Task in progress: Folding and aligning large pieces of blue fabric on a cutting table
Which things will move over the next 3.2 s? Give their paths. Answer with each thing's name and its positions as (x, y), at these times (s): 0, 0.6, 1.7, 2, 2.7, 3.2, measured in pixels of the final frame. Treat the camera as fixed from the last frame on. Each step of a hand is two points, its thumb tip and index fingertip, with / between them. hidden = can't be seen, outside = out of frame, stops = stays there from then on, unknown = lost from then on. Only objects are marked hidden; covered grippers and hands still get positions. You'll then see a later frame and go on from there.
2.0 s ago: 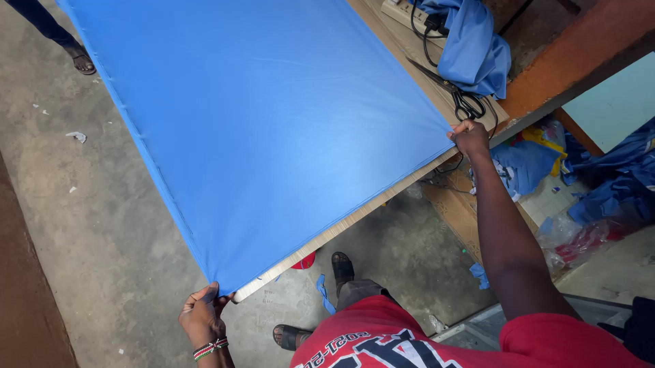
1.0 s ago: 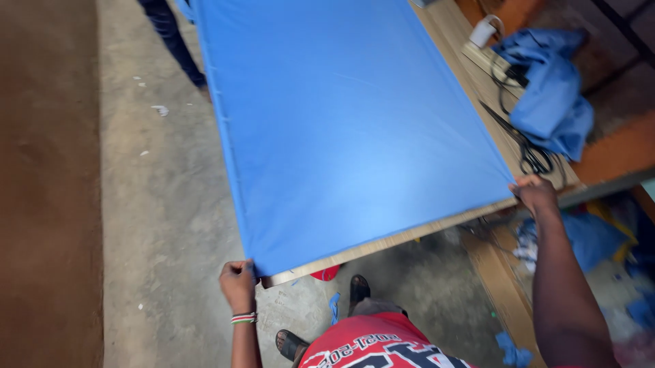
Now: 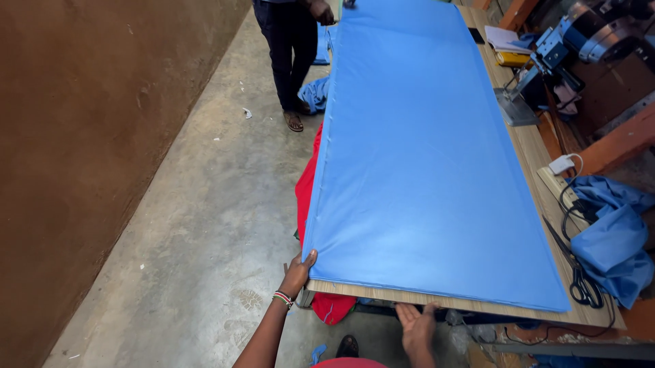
right hand: (439, 304)/(428, 304) (430, 295)/(426, 298) (431, 295)/(425, 298) (430, 295)/(425, 299) (430, 295)/(425, 299) (414, 289)/(405, 292)

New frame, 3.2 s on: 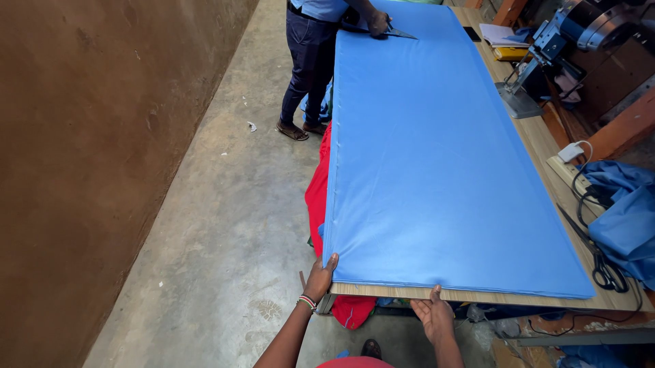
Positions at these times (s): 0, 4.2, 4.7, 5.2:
right hand: (436, 285)/(428, 289) (436, 287)/(426, 296) (436, 285)/(429, 293) (332, 332)/(325, 336)

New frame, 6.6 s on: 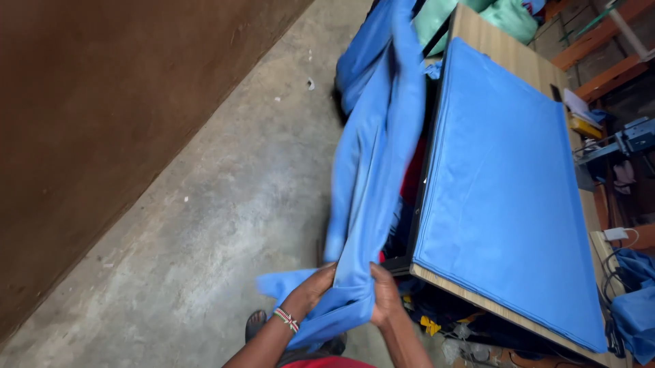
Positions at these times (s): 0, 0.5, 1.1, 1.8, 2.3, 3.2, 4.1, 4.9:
large blue fabric sheet: (374, 169) (375, 165) (349, 174) (386, 178) (410, 143) (395, 166) (411, 134) (421, 151)
left hand: (351, 265)/(360, 270) (369, 238)/(365, 241) (333, 196)/(330, 197) (344, 227)/(334, 217) (408, 270)/(399, 263) (398, 244)/(391, 233) (415, 259)/(407, 270) (428, 264)/(426, 267)
right hand: (366, 266)/(348, 261) (365, 313)/(361, 301) (399, 327)/(390, 332) (446, 320)/(415, 295) (402, 285)/(418, 296) (445, 279)/(441, 283) (439, 284)/(431, 282) (439, 281)/(438, 275)

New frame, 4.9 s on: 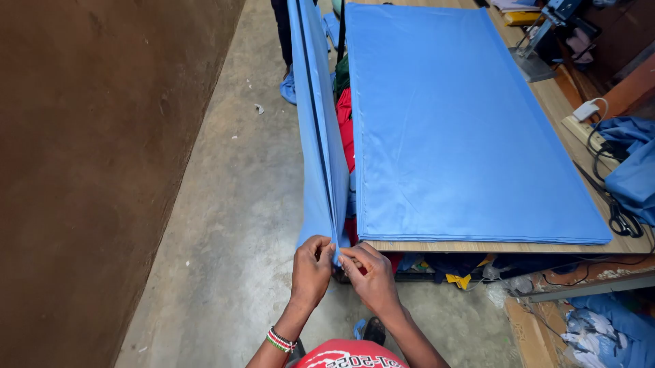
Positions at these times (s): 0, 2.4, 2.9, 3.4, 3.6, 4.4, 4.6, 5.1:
large blue fabric sheet: (320, 133) (130, 138) (302, 116) (418, 91) (454, 100) (462, 126) (463, 130) (459, 142)
right hand: (341, 257)/(339, 252) (320, 259)/(320, 256) (458, 210)/(466, 224) (562, 197)/(568, 199) (585, 196)/(591, 198) (591, 220)/(596, 221) (592, 226)/(598, 229) (593, 231)/(599, 232)

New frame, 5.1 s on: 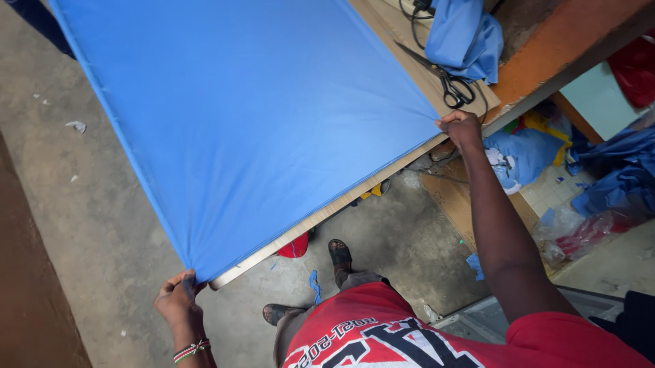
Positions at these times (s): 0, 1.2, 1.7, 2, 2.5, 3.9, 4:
large blue fabric sheet: (251, 107) (266, 132) (277, 135) (276, 135) (268, 124) (205, 92) (212, 91)
left hand: (189, 271)/(185, 275) (212, 230)/(183, 217) (213, 228)/(183, 216) (213, 222)/(184, 211) (213, 223)/(184, 210) (181, 259)/(192, 244) (182, 259)/(193, 243)
right hand: (435, 124)/(440, 123) (378, 107)/(384, 77) (394, 109)/(400, 86) (393, 104)/(401, 82) (391, 104)/(397, 81) (354, 245)/(357, 248) (340, 243)/(344, 249)

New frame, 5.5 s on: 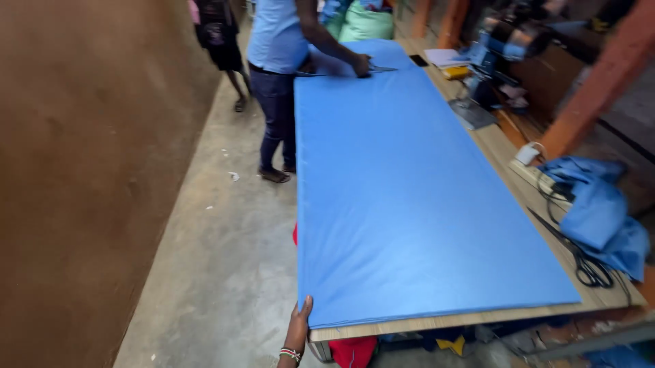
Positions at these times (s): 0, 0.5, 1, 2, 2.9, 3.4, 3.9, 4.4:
large blue fabric sheet: (404, 194) (388, 190) (386, 187) (381, 186) (393, 187) stops

